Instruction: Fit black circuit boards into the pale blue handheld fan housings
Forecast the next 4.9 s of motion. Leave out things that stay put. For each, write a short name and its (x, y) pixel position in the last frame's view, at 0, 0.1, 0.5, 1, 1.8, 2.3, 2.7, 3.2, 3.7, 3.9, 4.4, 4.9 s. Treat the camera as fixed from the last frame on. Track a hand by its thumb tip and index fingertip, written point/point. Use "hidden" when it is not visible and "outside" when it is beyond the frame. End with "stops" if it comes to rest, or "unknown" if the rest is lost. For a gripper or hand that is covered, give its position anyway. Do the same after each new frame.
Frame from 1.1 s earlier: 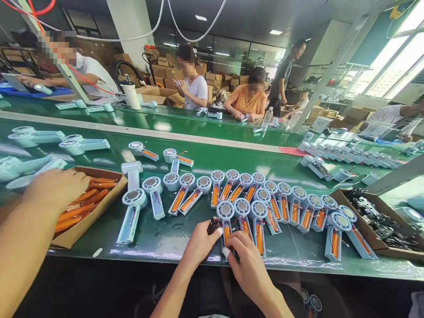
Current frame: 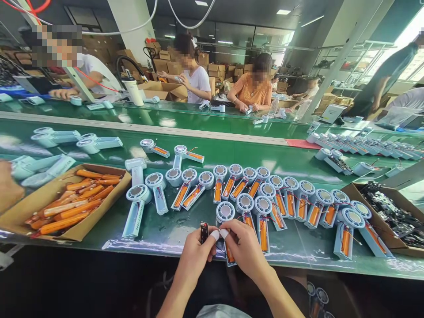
black circuit board: (204, 233) (205, 232) (206, 226) (202, 236) (207, 237) (208, 233) (210, 240) (212, 235) (213, 233) (214, 233) (209, 234) (203, 237)
left hand: (220, 232)/(221, 234) (220, 230)/(220, 235) (223, 221)/(219, 236) (216, 228)/(215, 236) (217, 232)/(218, 237) (211, 232)/(215, 242) (213, 236)/(217, 247) (210, 240)/(217, 240) (210, 240)/(218, 242) (208, 239)/(217, 243) (209, 238)/(216, 232) (208, 237)/(211, 231)
right hand: (224, 232)/(218, 235) (224, 233)/(217, 234) (220, 240)/(217, 229) (225, 235)/(217, 233) (223, 234)/(216, 233) (223, 234)/(218, 238) (224, 233)/(221, 240) (224, 232)/(221, 240) (224, 230)/(219, 234) (225, 230)/(216, 230) (242, 225)/(237, 220) (238, 226)/(230, 226)

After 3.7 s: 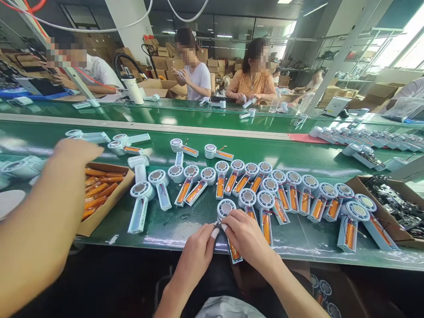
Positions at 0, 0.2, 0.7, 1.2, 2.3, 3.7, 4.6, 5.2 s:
black circuit board: (216, 227) (216, 227) (212, 228) (206, 231) (210, 234) (206, 234) (211, 232) (212, 235)
left hand: (213, 233)/(221, 236) (211, 233)/(220, 236) (212, 232)/(218, 226) (211, 231)/(213, 225) (220, 231)/(222, 232) (212, 233)/(216, 221) (208, 240)/(216, 223) (210, 238)/(218, 227)
right hand: (227, 224)/(221, 228) (228, 224)/(219, 224) (244, 219)/(239, 215) (240, 220)/(232, 220) (227, 235)/(217, 232) (237, 219)/(230, 216) (224, 223)/(218, 221) (228, 226)/(218, 218)

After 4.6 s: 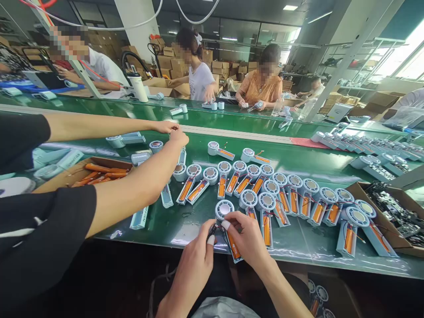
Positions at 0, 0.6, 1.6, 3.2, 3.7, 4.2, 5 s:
pale blue fan housing with orange battery: (229, 229) (228, 228) (227, 223) (229, 231) (224, 242) (226, 233) (227, 232)
black circuit board: (213, 231) (213, 234) hidden (242, 254) (245, 266) (249, 238) (239, 252)
left hand: (209, 239)/(218, 223) (212, 237)/(219, 226) (212, 238)/(221, 223) (222, 220)/(221, 237) (222, 228)/(236, 243) (227, 230)/(227, 227) (224, 228)/(230, 231)
right hand: (226, 222)/(220, 220) (230, 226)/(220, 217) (225, 227)/(216, 218) (230, 225)/(230, 231) (234, 239)/(234, 239) (241, 237)/(241, 228) (232, 257)/(243, 272)

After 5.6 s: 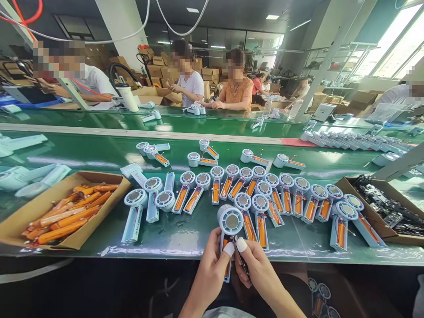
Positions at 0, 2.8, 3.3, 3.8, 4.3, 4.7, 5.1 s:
pale blue fan housing with orange battery: (229, 238) (216, 217) stops
black circuit board: (242, 261) (210, 228) stops
pale blue fan housing with orange battery: (246, 216) (246, 216) (245, 216) (247, 235) stops
black circuit board: hidden (233, 226) (223, 237) (225, 236) (227, 234) (230, 231) (226, 231)
left hand: (231, 240)/(230, 228) (240, 228)/(242, 231) (234, 236)/(231, 227) (226, 238)/(228, 233) (239, 229)/(240, 236) (236, 227)/(237, 236) (236, 227)/(232, 242)
right hand: (237, 238)/(238, 264) (249, 255)/(239, 255) (246, 216)/(237, 215) (243, 232)/(239, 234) (246, 237)/(236, 225) (243, 238)/(235, 227) (243, 239)/(234, 236)

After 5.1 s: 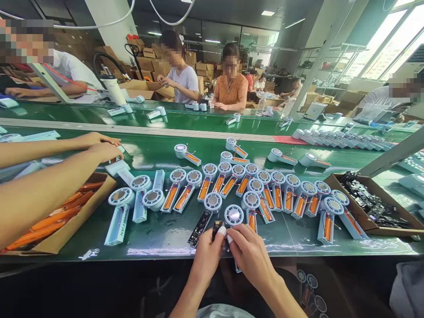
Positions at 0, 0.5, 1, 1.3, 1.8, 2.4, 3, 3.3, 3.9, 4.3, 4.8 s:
black circuit board: (217, 231) (220, 233) (223, 234) (224, 232) (223, 234) (222, 234) (223, 235) (219, 236) (224, 237) stops
left hand: (226, 226)/(223, 241) (223, 233)/(227, 240) (220, 239)/(227, 241) (218, 241)/(227, 242) (218, 240)/(226, 245) (214, 241)/(224, 247) (218, 238)/(226, 245) (216, 241)/(221, 231) (222, 238)/(229, 236) (225, 234)/(230, 239) (223, 242)/(228, 229)
right hand: (234, 237)/(224, 235) (237, 232)/(230, 238) (235, 234)/(233, 242) (236, 235)/(235, 242) (236, 235)/(235, 242) (235, 233)/(229, 235) (240, 231)/(230, 226) (240, 242)/(230, 244) (236, 234)/(226, 233) (235, 235)/(225, 235) (236, 232)/(229, 236)

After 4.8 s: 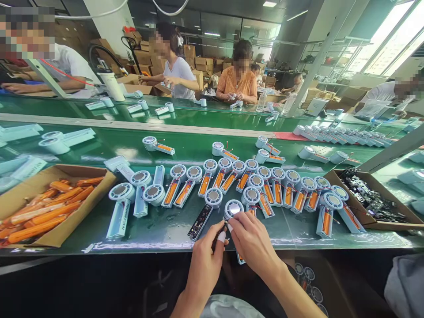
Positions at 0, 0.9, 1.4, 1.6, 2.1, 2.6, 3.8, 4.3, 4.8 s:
pale blue fan housing with orange battery: (237, 229) (237, 229) (236, 227) (237, 228) (237, 230) (237, 228) (235, 230) (236, 231) (229, 232)
black circuit board: (222, 231) (221, 231) (224, 229) (224, 230) (223, 231) (222, 232) (217, 231) (251, 260) (256, 257)
left hand: (222, 236)/(228, 223) (224, 234)/(232, 228) (220, 234)/(225, 219) (213, 242)/(227, 219) (213, 244)/(230, 226) (220, 238)/(227, 229) (220, 228)/(228, 222) (231, 232)/(234, 235) (231, 230)/(233, 225)
right hand: (235, 226)/(229, 230) (232, 227)/(225, 229) (240, 240)/(226, 236) (236, 235)/(229, 237) (239, 224)/(231, 224) (237, 228)/(227, 230) (234, 217)/(228, 226) (240, 232)/(236, 231) (242, 235)/(238, 227)

